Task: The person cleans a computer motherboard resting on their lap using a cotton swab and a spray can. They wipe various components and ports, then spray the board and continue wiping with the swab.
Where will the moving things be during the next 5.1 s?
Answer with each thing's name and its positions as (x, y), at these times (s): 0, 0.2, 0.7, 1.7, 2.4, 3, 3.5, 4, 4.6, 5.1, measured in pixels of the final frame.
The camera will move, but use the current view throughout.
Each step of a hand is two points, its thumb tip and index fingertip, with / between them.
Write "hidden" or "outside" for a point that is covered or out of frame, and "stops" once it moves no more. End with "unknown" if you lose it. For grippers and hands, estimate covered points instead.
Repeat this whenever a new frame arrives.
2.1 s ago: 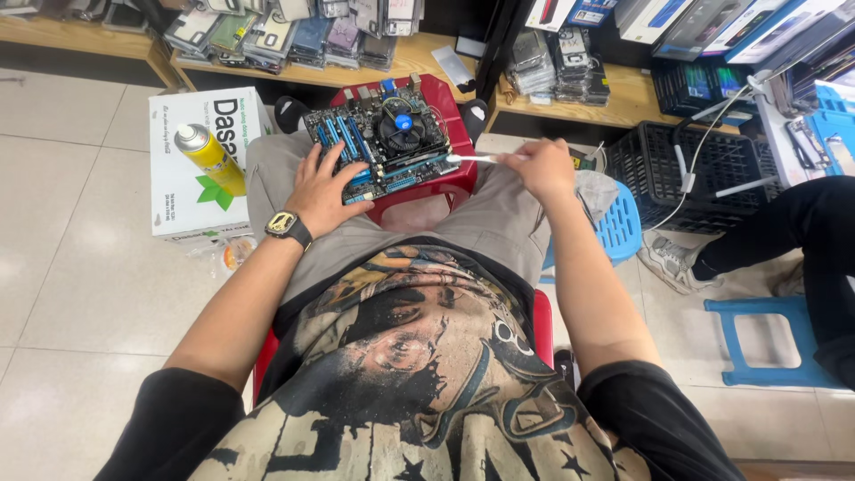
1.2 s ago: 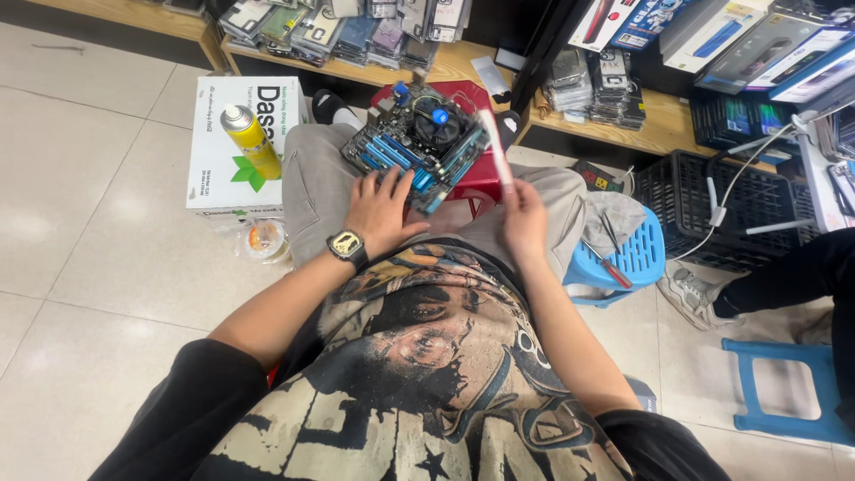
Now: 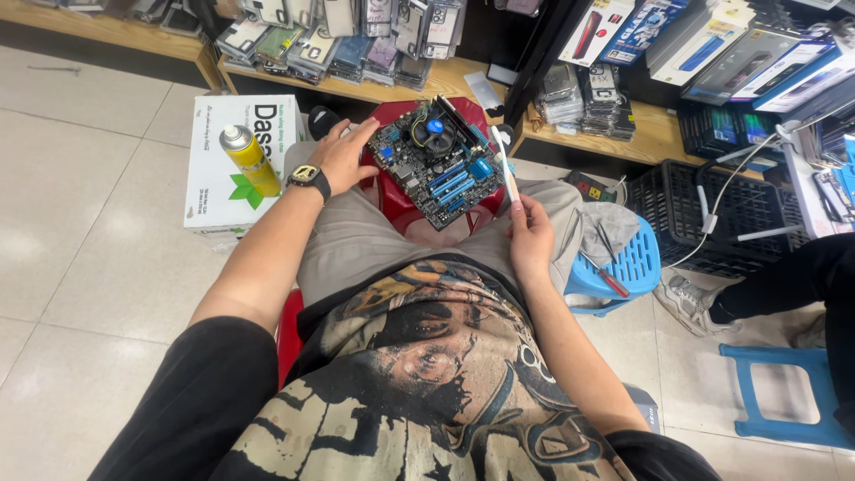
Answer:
black and blue computer motherboard: (436, 162) (440, 163) (432, 150) (425, 138) (430, 138) (422, 144) (420, 142) (424, 143) stops
white toothbrush-like cleaning swab: (506, 170) (505, 171) (439, 211) (442, 207) (456, 211) (461, 210) (475, 200) (466, 171) (472, 201) (469, 181)
left hand: (374, 171)/(377, 122) (376, 176)/(379, 133) (411, 209)/(410, 192) (424, 204)/(417, 190) (408, 190)/(394, 140) (407, 198)/(404, 163) (404, 200)/(405, 168) (401, 193)/(394, 163) (402, 193)/(395, 169) (403, 193)/(392, 179)
right hand: (518, 203)/(516, 197) (518, 205)/(514, 198) (460, 244)/(453, 222) (455, 242)/(451, 231) (469, 251)/(461, 226) (467, 251)/(459, 224) (479, 239)/(476, 212) (464, 211)/(467, 183) (471, 237)/(471, 212) (470, 221)/(471, 193)

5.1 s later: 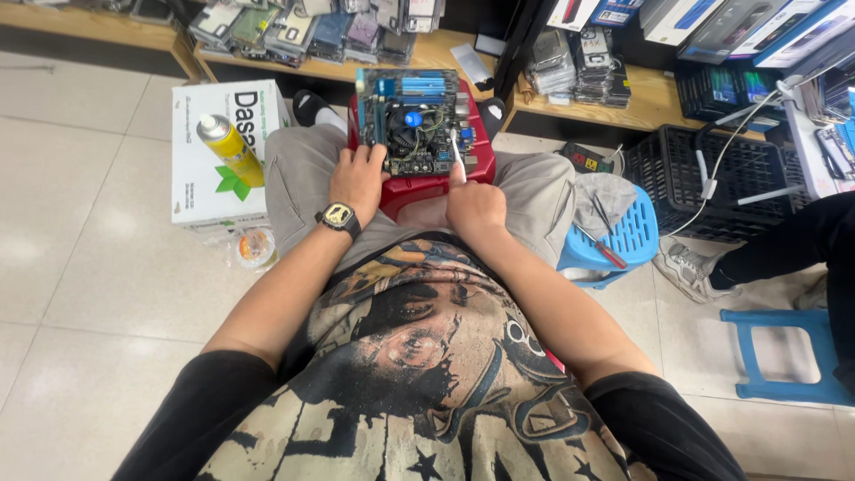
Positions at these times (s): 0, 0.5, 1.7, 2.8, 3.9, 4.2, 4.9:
white toothbrush-like cleaning swab: (458, 158) (459, 163) (485, 187) (503, 169) (468, 158) (465, 147) (469, 154)
left hand: (391, 173)/(378, 160) (393, 179)/(381, 165) (431, 201)/(434, 184) (432, 218)/(450, 179) (418, 180)/(419, 147) (415, 182)/(418, 148) (410, 183)/(416, 153)
right hand: (461, 199)/(461, 170) (457, 203)/(461, 175) (512, 194)/(506, 185) (512, 194)/(520, 175) (473, 188)/(466, 168) (474, 180)/(464, 153) (478, 181)/(468, 172)

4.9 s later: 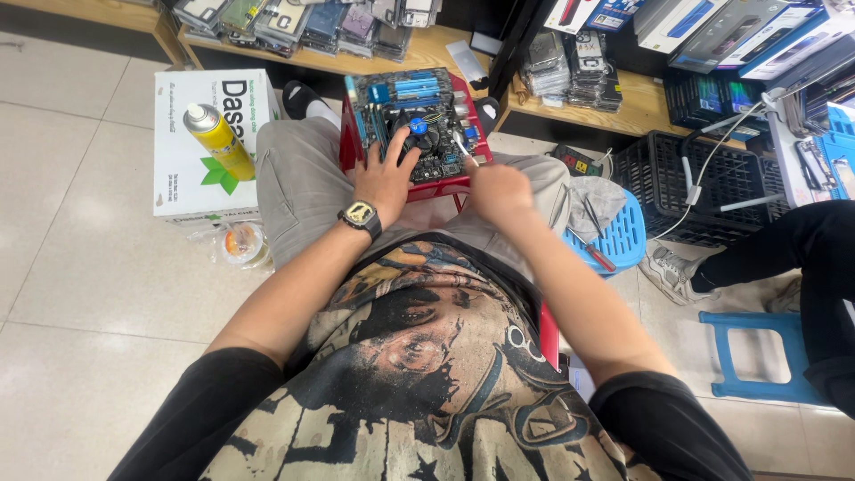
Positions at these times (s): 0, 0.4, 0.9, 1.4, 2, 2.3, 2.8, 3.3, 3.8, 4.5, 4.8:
black and blue computer motherboard: (409, 128) (418, 134) (418, 129) (420, 129) (418, 131) (419, 129) (422, 129) (421, 129) (421, 127) (427, 114) (422, 133)
white toothbrush-like cleaning swab: (469, 156) (481, 158) (522, 169) (489, 175) (484, 172) (553, 113) (500, 162) (491, 160) (488, 170) (494, 95) (501, 113)
left hand: (408, 183)/(415, 153) (406, 175)/(410, 147) (429, 202)/(420, 167) (439, 203)/(416, 168) (434, 201)/(411, 169) (434, 197)/(412, 168) (432, 198)/(411, 168) (431, 198)/(411, 168) (431, 197)/(410, 167) (379, 149)/(369, 131) (361, 139)/(350, 120)
right hand: (477, 184)/(467, 174) (507, 169)/(500, 157) (542, 191)/(539, 177) (513, 196)/(510, 188) (508, 199)/(496, 179) (562, 157)/(562, 128) (515, 173)/(512, 169) (508, 178)/(506, 171) (499, 188)/(499, 180) (509, 107)/(511, 114) (519, 112)/(524, 116)

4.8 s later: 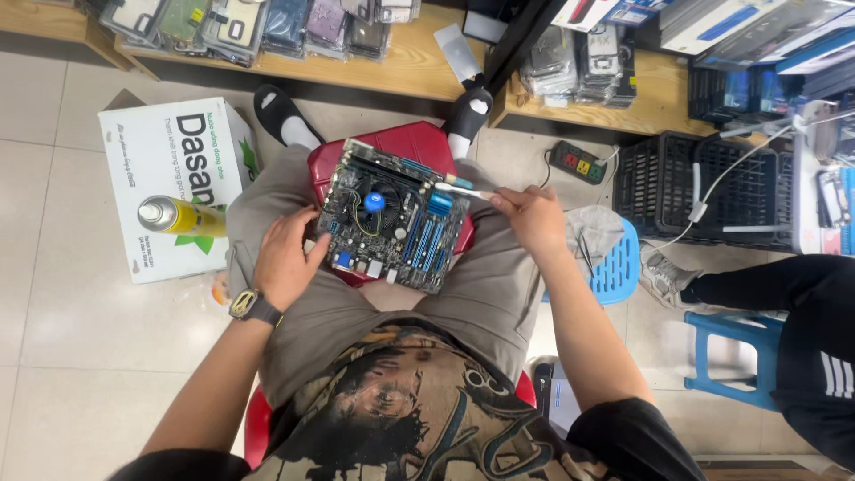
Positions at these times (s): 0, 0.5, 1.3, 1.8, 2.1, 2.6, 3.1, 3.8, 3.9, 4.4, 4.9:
white toothbrush-like cleaning swab: (474, 192) (485, 201) (462, 208) (461, 213) (480, 200) (466, 185) (473, 186) (469, 190) (470, 192) (481, 204) (483, 207)
left hand: (329, 236)/(316, 213) (336, 228)/(314, 195) (345, 225)/(323, 195) (346, 229)/(324, 199) (350, 231)/(332, 200) (348, 230)/(329, 200) (347, 228)/(328, 202) (342, 181)/(313, 158) (341, 171)/(310, 153) (341, 165)/(312, 145) (341, 163)/(312, 144)
right hand: (491, 196)/(499, 190) (504, 215)/(508, 209) (482, 216)/(487, 211) (477, 221)/(484, 217) (501, 216)/(505, 208) (485, 185)/(496, 191) (490, 192)/(502, 194) (490, 186)/(497, 188) (486, 189)/(494, 190) (502, 200)/(511, 201) (507, 206)/(515, 207)

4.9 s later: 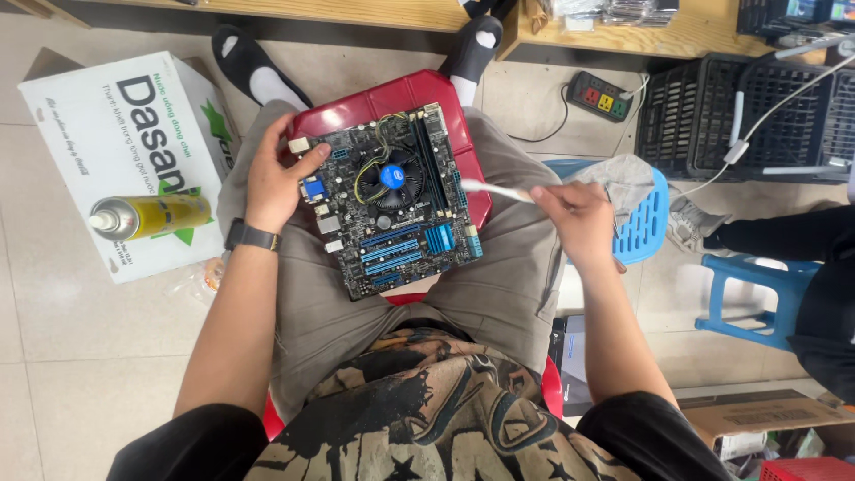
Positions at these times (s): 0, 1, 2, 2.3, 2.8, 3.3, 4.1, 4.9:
black and blue computer motherboard: (390, 200) (390, 201) (390, 201) (388, 201) (391, 184) stops
white toothbrush-like cleaning swab: (505, 191) (504, 218) (515, 204) (476, 220) (497, 194) (513, 164) (494, 180) (493, 181)
left hand: (329, 143)/(289, 113) (328, 147)/(294, 114) (327, 147)/(296, 113) (326, 146)/(295, 113) (321, 143)/(301, 109) (315, 141)/(294, 89) (417, 236)/(374, 123) (394, 231)/(385, 123)
right hand: (534, 192)/(543, 192) (537, 218)/(540, 219) (538, 196)/(550, 194) (486, 200)/(492, 187) (516, 179)/(526, 170) (544, 150)/(554, 141) (511, 168)/(532, 157) (501, 172)/(520, 154)

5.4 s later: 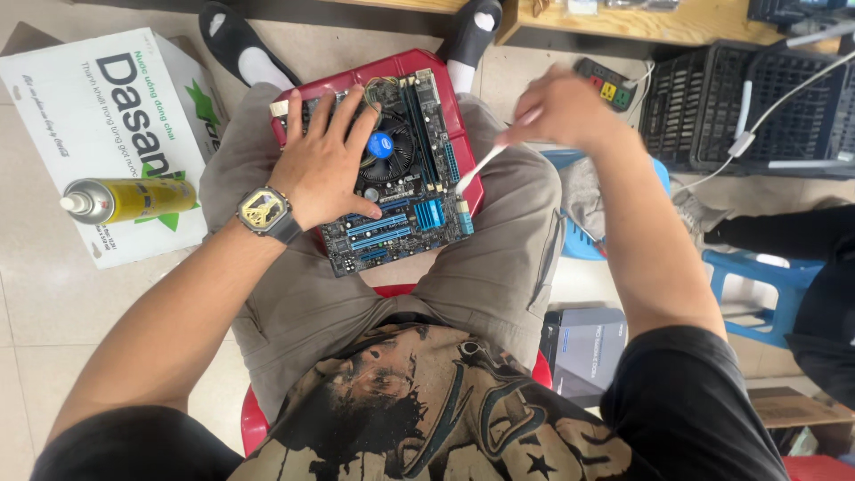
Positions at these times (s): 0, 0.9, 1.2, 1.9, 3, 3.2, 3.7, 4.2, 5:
white toothbrush-like cleaning swab: (486, 158) (532, 155) (529, 157) (486, 143) (538, 157) (517, 157) (510, 158) (484, 178) (544, 175)
left hand: (378, 220)/(375, 107) (382, 218)/(361, 104) (402, 202)/(317, 131) (411, 197)/(316, 135) (413, 198)/(317, 135) (413, 197)/(317, 135) (414, 196)/(317, 136) (409, 205)/(322, 129) (403, 214)/(333, 130)
right hand: (496, 145)/(517, 134) (548, 155)/(573, 153) (553, 163)/(566, 174) (504, 153)/(530, 160) (562, 170)/(576, 180) (537, 164)/(554, 178) (527, 161)/(543, 169) (501, 166)/(523, 158) (561, 172)/(575, 179)

